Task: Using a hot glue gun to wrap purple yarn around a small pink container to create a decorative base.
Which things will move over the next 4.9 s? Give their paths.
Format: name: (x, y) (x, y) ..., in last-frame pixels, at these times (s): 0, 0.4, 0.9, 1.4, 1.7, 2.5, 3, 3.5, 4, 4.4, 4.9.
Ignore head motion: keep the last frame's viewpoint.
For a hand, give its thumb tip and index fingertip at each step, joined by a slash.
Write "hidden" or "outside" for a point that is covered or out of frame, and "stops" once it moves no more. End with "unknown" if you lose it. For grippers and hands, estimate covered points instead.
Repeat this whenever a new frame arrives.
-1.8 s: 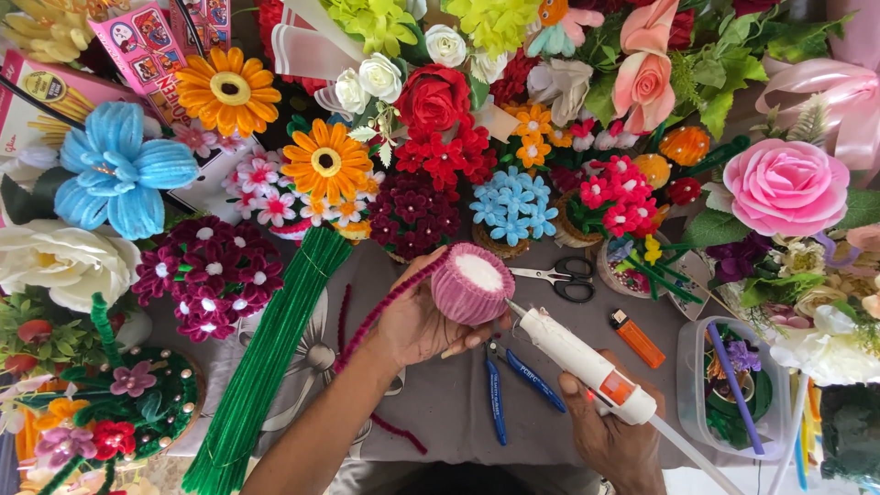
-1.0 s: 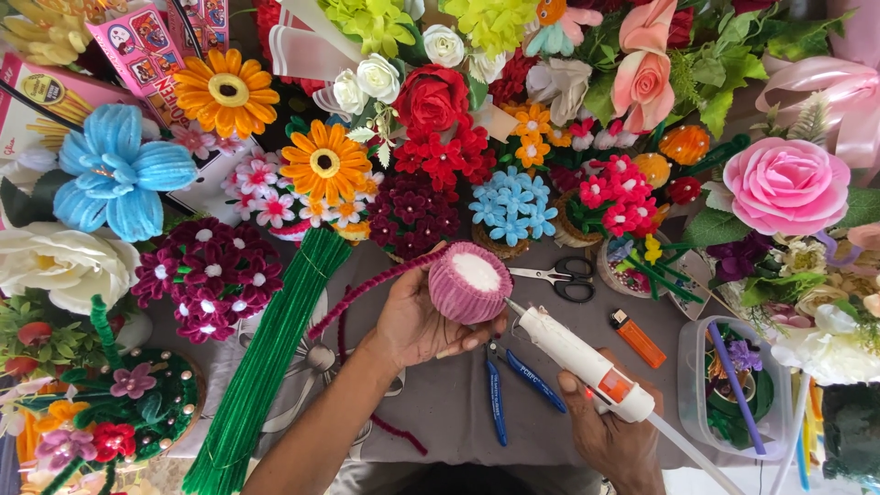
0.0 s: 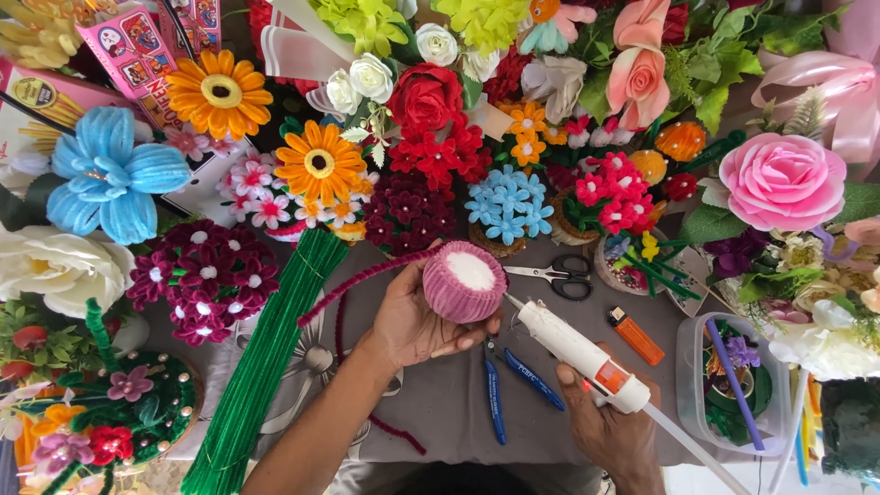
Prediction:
small pink ribbed pot with white center: (463, 282) (464, 282) (462, 281) (463, 281) (463, 281) (427, 274) (447, 281) (452, 282) (463, 278) stops
white hot glue gun: (579, 355) (578, 352) (578, 351) (579, 350) (579, 350) (561, 320) (537, 303) (533, 304) (530, 307) (526, 314) (521, 304)
dark purple pipe cleaner: (363, 276) (362, 275) (361, 274) (361, 272) (361, 272) (331, 323) (362, 326) (370, 328) (438, 333) (480, 328) (507, 319)
left hand: (434, 255)/(499, 292) (434, 257)/(499, 290) (433, 256)/(498, 286) (431, 256)/(499, 285) (432, 255)/(498, 286) (379, 245)/(458, 266) (405, 247)/(477, 278) (417, 252)/(479, 284) (428, 260)/(478, 251) (446, 281)/(461, 245) (471, 293)/(461, 237)
right hand: (562, 379)/(585, 354) (563, 380)/(592, 351) (559, 375)/(585, 344) (559, 370)/(571, 341) (561, 371)/(580, 342) (540, 326)/(535, 364) (509, 297)/(513, 337) (502, 295)/(510, 345) (509, 290)/(512, 348) (521, 312)/(569, 358) (521, 352)/(532, 325)

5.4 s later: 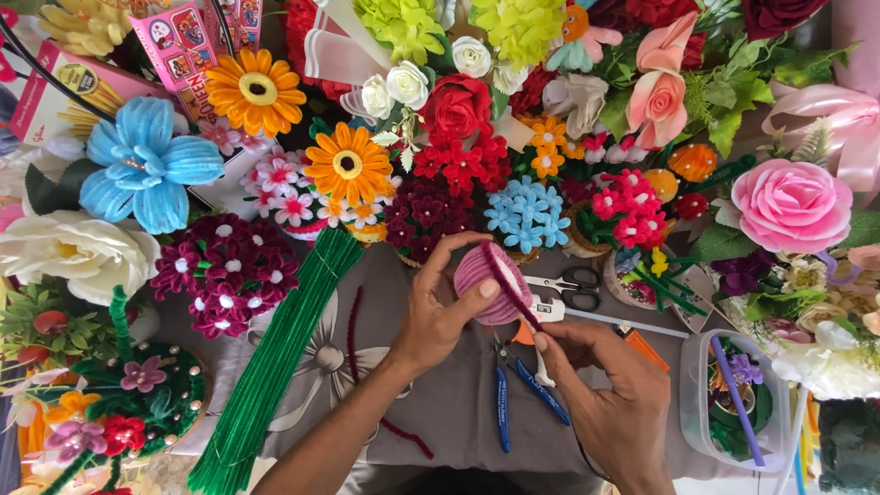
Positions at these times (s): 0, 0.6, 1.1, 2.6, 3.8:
dark purple pipe cleaner: (514, 297) (512, 293) (508, 290) (490, 298) (473, 320)
left hand: (488, 286)/(488, 241) (487, 274)/(501, 246) (478, 264)/(510, 252) (457, 248)/(504, 278) (451, 255)/(505, 289)

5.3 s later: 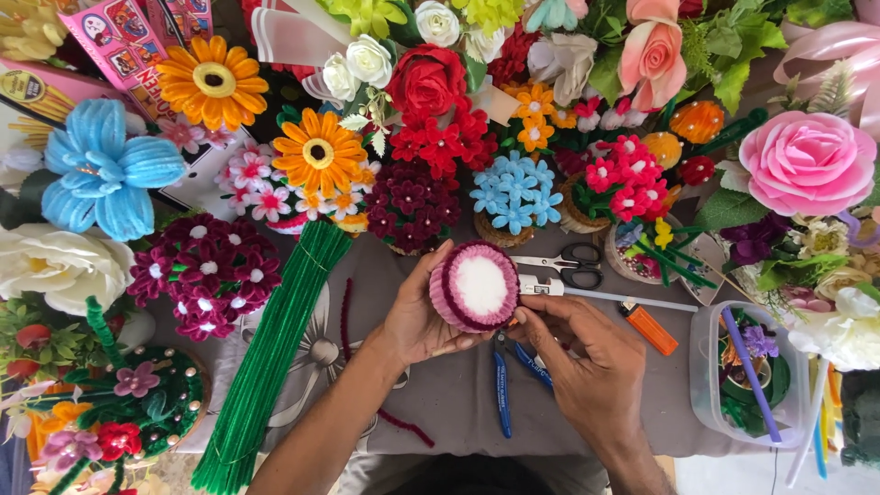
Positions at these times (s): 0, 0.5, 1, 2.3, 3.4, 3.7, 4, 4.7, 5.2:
small pink ribbed pot with white center: (474, 287) (475, 287) (477, 286) (481, 287) (494, 308) (497, 310) (501, 311) (498, 305) (501, 302)
dark purple pipe cleaner: (463, 316) (464, 317) (464, 316) (467, 314) (473, 334) (475, 336) (474, 328) stops
left hand: (444, 246)/(502, 295) (447, 248)/(503, 289) (448, 246)/(503, 286) (450, 250)/(502, 282) (466, 262)/(512, 276) (470, 263)/(514, 273) (476, 267)/(510, 303) (469, 261)/(508, 296) (473, 261)/(528, 313)
right hand: (520, 320)/(522, 301) (519, 320)/(522, 301) (523, 323)/(524, 299) (528, 317)/(526, 300) (467, 356)/(520, 262) (469, 357)/(524, 262) (467, 343)/(515, 266) (475, 349)/(531, 267) (481, 351)/(538, 257)

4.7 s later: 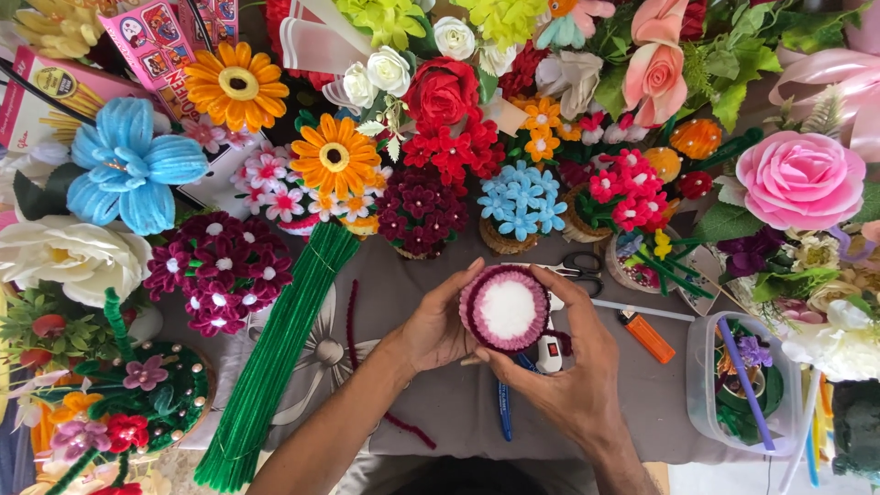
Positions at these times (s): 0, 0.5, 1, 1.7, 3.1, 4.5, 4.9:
small pink ribbed pot with white center: (505, 308) (507, 305) (539, 311) (516, 301) (507, 303) (520, 306) (519, 307)
dark purple pipe cleaner: (481, 334) (484, 331) (533, 320) (506, 324) (495, 330) (506, 335) (505, 336)
left hand: (476, 265)/(513, 300) (480, 266)/(532, 317) (524, 329)/(536, 268) (534, 337)/(526, 263) (533, 336)/(510, 263) (546, 348)/(488, 235) (546, 351)/(489, 237)
right hand: (483, 350)/(538, 271) (488, 352)/(545, 262) (522, 334)/(576, 264) (554, 339)/(569, 319) (545, 330)/(553, 320) (561, 332)/(569, 321) (560, 333)/(567, 319)

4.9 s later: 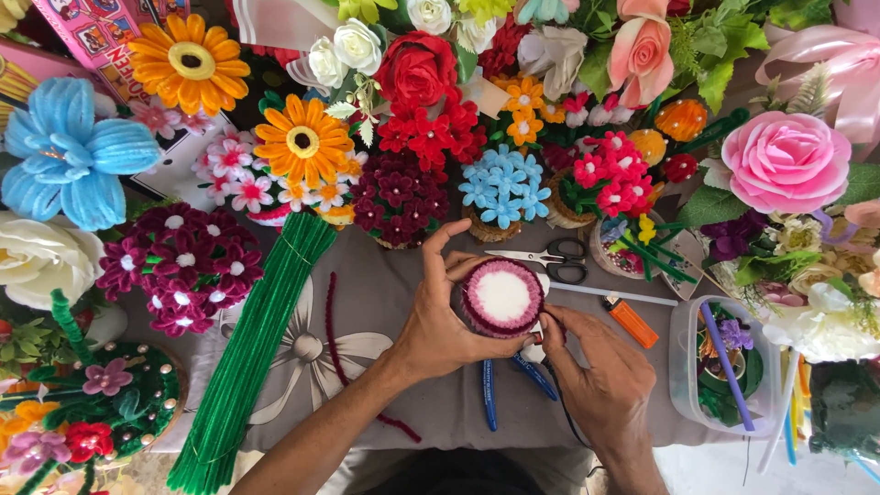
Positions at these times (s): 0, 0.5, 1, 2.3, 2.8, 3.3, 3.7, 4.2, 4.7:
small pink ribbed pot with white center: (500, 297) (501, 298) (502, 299) (505, 318) (502, 304) (470, 288) (473, 289) (467, 289) (476, 291)
dark purple pipe cleaner: (487, 327) (487, 329) (488, 329) (493, 347) (489, 333) (468, 285) (468, 283) (459, 288) (462, 328)
blue-handled wire cutters: (505, 377) (505, 377) (505, 377) (505, 377) (505, 377) (505, 377) (505, 377) (476, 403) (562, 427)
left hand: (528, 341)/(469, 225) (528, 342)/(472, 227) (531, 344)/(473, 224) (530, 357)/(512, 262) (527, 355)/(473, 222) (472, 322)/(446, 209) (475, 302)/(447, 210) (473, 295)/(444, 208) (505, 330)/(434, 220)
right hand: (542, 323)/(549, 308) (542, 326)/(549, 312) (545, 324)/(553, 315) (488, 314)/(481, 306) (634, 317)/(615, 312) (567, 378)/(576, 375) (474, 408)/(544, 373) (481, 428)/(531, 398) (586, 417)/(560, 370)

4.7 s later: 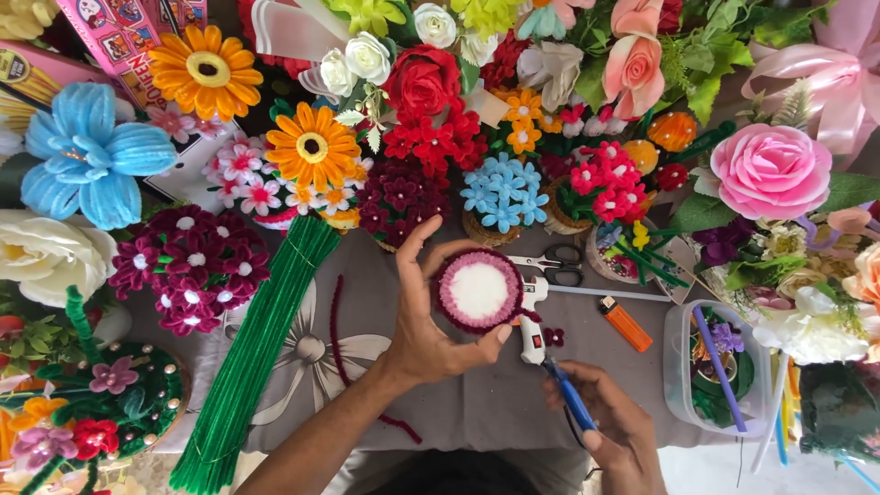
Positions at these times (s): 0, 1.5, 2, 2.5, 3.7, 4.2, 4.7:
blue-handled wire cutters: (568, 393) (537, 326) (539, 325) (540, 326) (549, 332) (554, 333) (564, 334)
left hand: (506, 328)/(438, 222) (505, 318)/(452, 220) (504, 319)/(454, 219) (504, 318)/(455, 220) (507, 321)/(459, 221) stops
right hand: (583, 415)/(558, 371) (541, 353)/(564, 321) (541, 353)/(552, 320) (540, 354)/(544, 317) (543, 355)/(549, 341) (543, 358)/(551, 325) (543, 357)/(555, 323)

